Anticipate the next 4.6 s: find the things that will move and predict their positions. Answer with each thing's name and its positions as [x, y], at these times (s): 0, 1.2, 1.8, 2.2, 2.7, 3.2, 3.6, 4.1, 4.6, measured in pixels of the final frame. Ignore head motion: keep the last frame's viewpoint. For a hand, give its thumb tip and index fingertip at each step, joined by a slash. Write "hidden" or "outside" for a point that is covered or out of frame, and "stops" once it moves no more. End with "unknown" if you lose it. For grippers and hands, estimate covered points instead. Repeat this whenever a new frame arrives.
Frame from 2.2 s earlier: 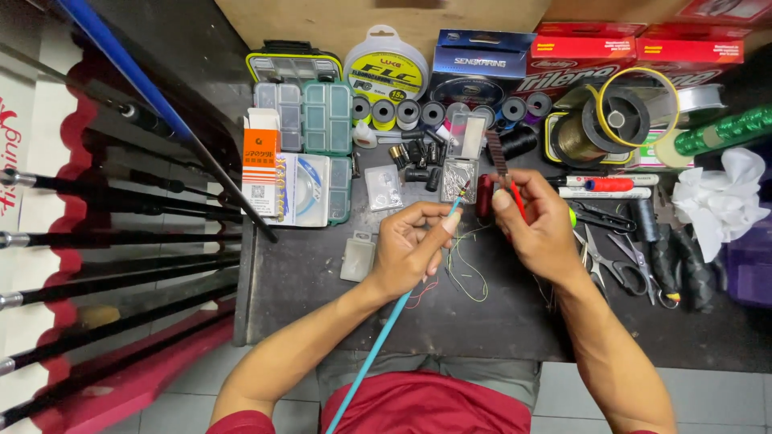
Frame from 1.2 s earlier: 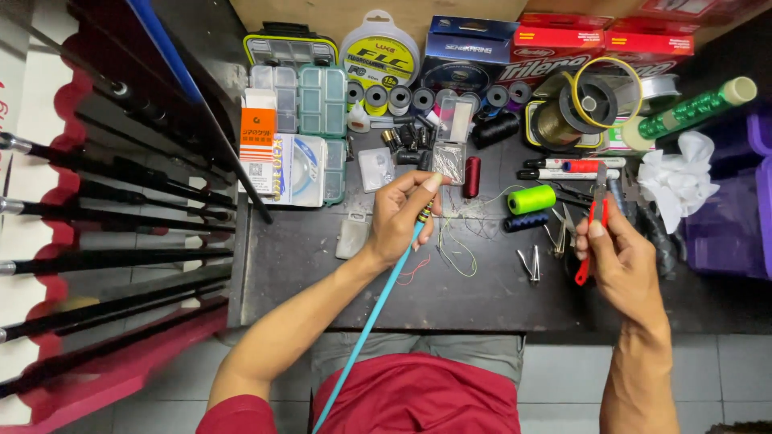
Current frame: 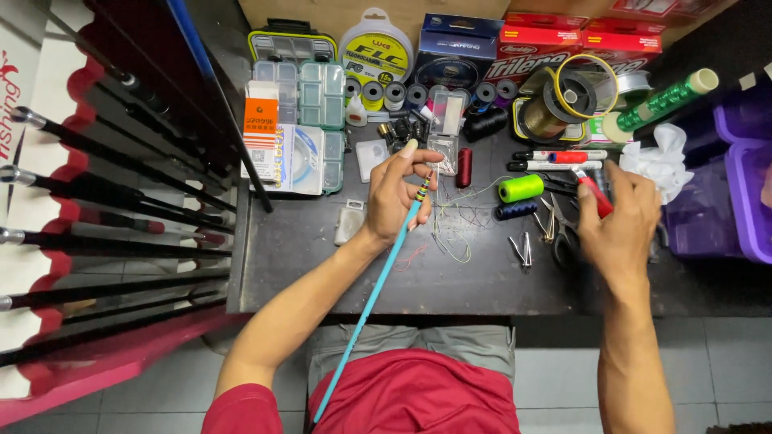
light blue fishing rod section: [373, 299] [393, 276] [391, 277] [390, 278] [392, 281] [385, 275] [383, 277] [387, 288] [483, 207]
red utility knife: [597, 197] [594, 221] stops
left hand: [410, 145]/[443, 161] [424, 123]/[456, 135] [420, 135]/[451, 146] [420, 138]/[449, 148] [424, 136]/[453, 148] [412, 128]/[448, 138] [409, 129]/[450, 142] [411, 158]/[439, 162] [374, 341]/[388, 311]
right hand: [584, 192]/[604, 167] [461, 165]/[443, 168] [460, 166]/[445, 163] [454, 170]/[445, 168] [464, 165]/[448, 174] [473, 167]/[454, 178] [382, 307]/[373, 280] [370, 320]/[361, 323] [447, 256]/[433, 250]

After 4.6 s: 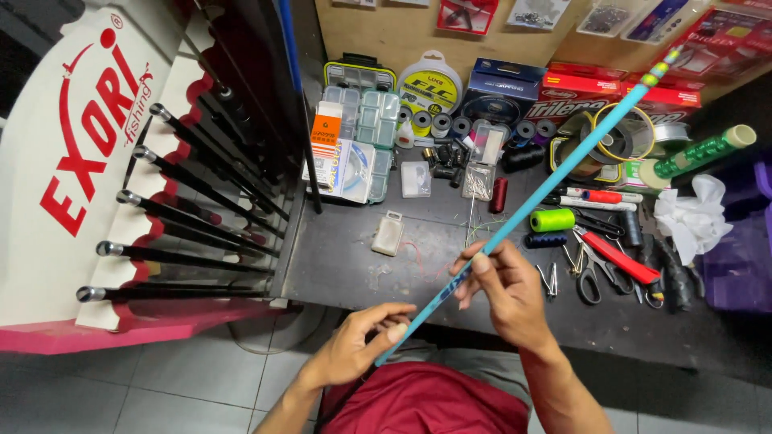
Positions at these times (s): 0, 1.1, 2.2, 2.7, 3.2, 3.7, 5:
light blue fishing rod section: [513, 223] [379, 106] [304, 44] [302, 51] [290, 49] [286, 56] [289, 73]
left hand: [402, 329]/[416, 309] [288, 208]/[284, 187] [317, 203]/[285, 174] [323, 203]/[287, 175] [310, 199]/[291, 173] [311, 199]/[290, 175] [400, 313]/[383, 274]
right hand: [476, 261]/[464, 256] [349, 15]/outside outside outside outside outside [508, 317]/[532, 281]

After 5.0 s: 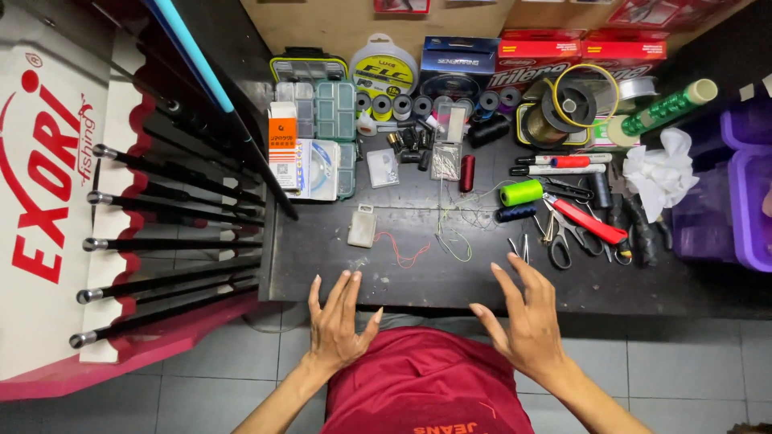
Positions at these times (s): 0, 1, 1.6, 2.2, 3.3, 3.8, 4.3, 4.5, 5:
long threaded needle: [440, 203] [440, 203] [440, 203] [443, 187] [462, 212] [400, 207] [408, 217] [417, 223] [436, 240]
left hand: [378, 309]/[355, 278] [415, 304]/[406, 282] [422, 317]/[416, 275] [380, 236]/[351, 215] [372, 231]/[350, 211] [370, 227]/[346, 208] [365, 229]/[342, 209] [361, 230]/[339, 209] [361, 226]/[356, 200]
right hand: [475, 306]/[494, 272] [453, 295]/[462, 283] [445, 299]/[452, 276] [436, 197]/[453, 203] [464, 180]/[466, 178] [398, 186]/[403, 191] [403, 188]/[407, 193] [415, 191]/[415, 195] [427, 204]/[421, 203]

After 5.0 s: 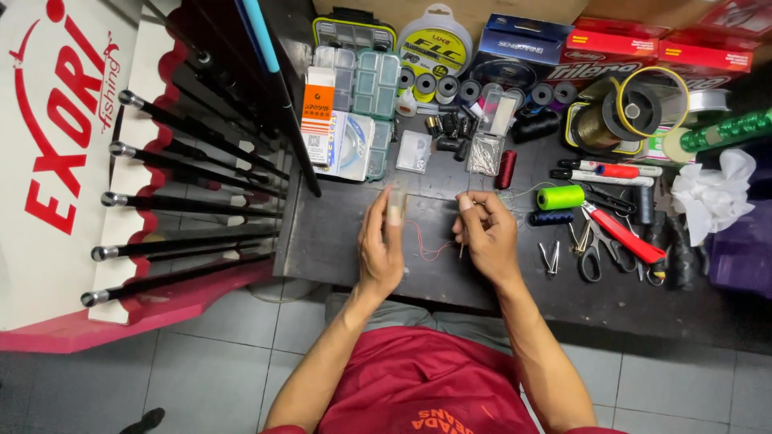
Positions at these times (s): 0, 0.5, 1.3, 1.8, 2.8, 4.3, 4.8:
small translucent plastic case with hang tab: [396, 205] [405, 196] [405, 202] [400, 198] [400, 186] [414, 192] [414, 192]
dark red thread spool: [505, 169] [505, 169] [505, 169] [505, 169] [505, 169] [551, 179] [552, 226]
long threaded needle: [463, 237] [468, 191] [439, 231] hidden hidden [406, 230] [406, 230]
left hand: [395, 216]/[391, 188] [397, 215]/[396, 197] [398, 217]/[388, 196] [397, 219]/[396, 194] [365, 216]/[367, 196] [398, 212]/[398, 195] [538, 233]/[548, 207]
right hand: [465, 200]/[458, 199] [470, 202]/[465, 199] [443, 201]/[443, 208] [418, 197]/[423, 203] [399, 200]/[409, 210] [549, 192]/[559, 168] [544, 239]/[553, 202]

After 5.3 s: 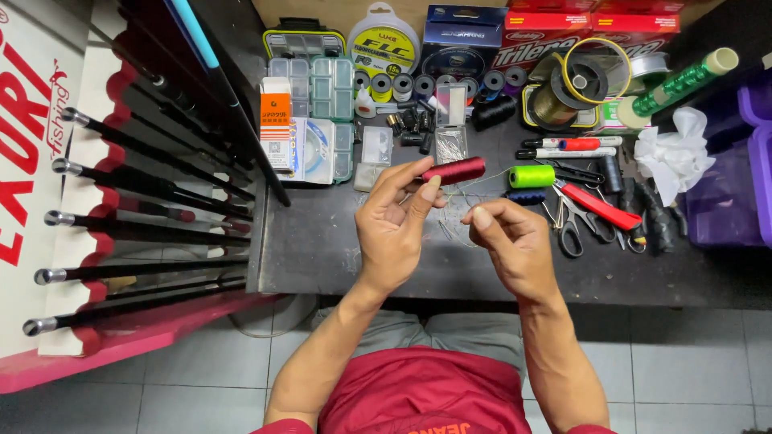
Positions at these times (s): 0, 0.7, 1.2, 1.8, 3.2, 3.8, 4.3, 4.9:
dark red thread spool: [454, 171] [468, 204] [464, 202] [466, 207] [440, 232] [453, 262] [449, 236] [459, 225]
left hand: [430, 186]/[430, 159] [448, 220]/[434, 185] [442, 210]/[438, 191] [454, 218]/[438, 168] [438, 243]/[440, 222] [443, 265]/[445, 242] [448, 246]/[449, 228] [459, 235]/[452, 205]
right hand: [479, 212]/[463, 217] [495, 209]/[487, 176] [476, 217]/[485, 188] [482, 210]/[482, 186] [456, 253]/[450, 252] [465, 234]/[458, 243] [463, 226]/[463, 231] [476, 220]/[472, 222]

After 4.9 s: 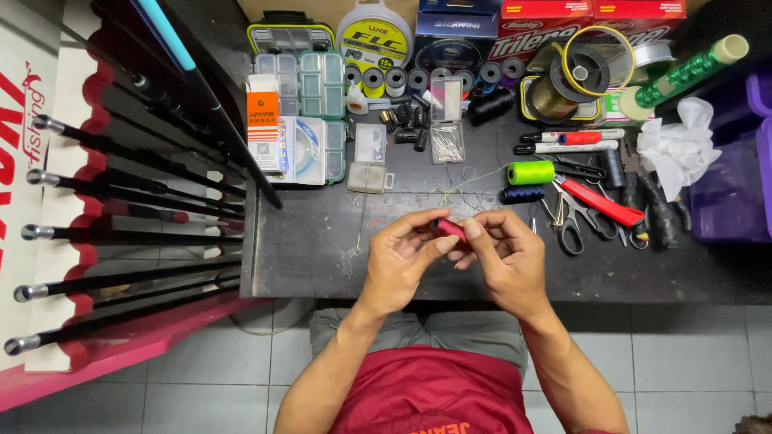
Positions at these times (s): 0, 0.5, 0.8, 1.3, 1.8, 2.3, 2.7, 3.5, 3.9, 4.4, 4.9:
dark red thread spool: [452, 230] [460, 224] [470, 220] [511, 200] [486, 155] [465, 153] [444, 139] [426, 125] [432, 126] [434, 142] [441, 152]
small piece of tape: hidden hidden hidden hidden hidden hidden [653, 34] [439, 120] [443, 122] [435, 150] [442, 159]
left hand: [453, 241]/[445, 210] [462, 232]/[457, 204] [480, 229]/[471, 209] [517, 209]/[510, 180] [489, 166]/[489, 142] [465, 163]/[466, 139] [444, 148]/[442, 121] [429, 133]/[422, 105] [430, 133]/[427, 103] [439, 145]/[441, 105] [441, 151]/[446, 106]
right hand: [471, 225]/[466, 227] [482, 218]/[476, 220] [495, 216]/[490, 218] [537, 191]/[532, 195] outside outside [663, 44]/[699, 36] [442, 128]/[454, 111] [443, 130]/[454, 107] [436, 147]/[433, 121] [449, 144]/[429, 141]

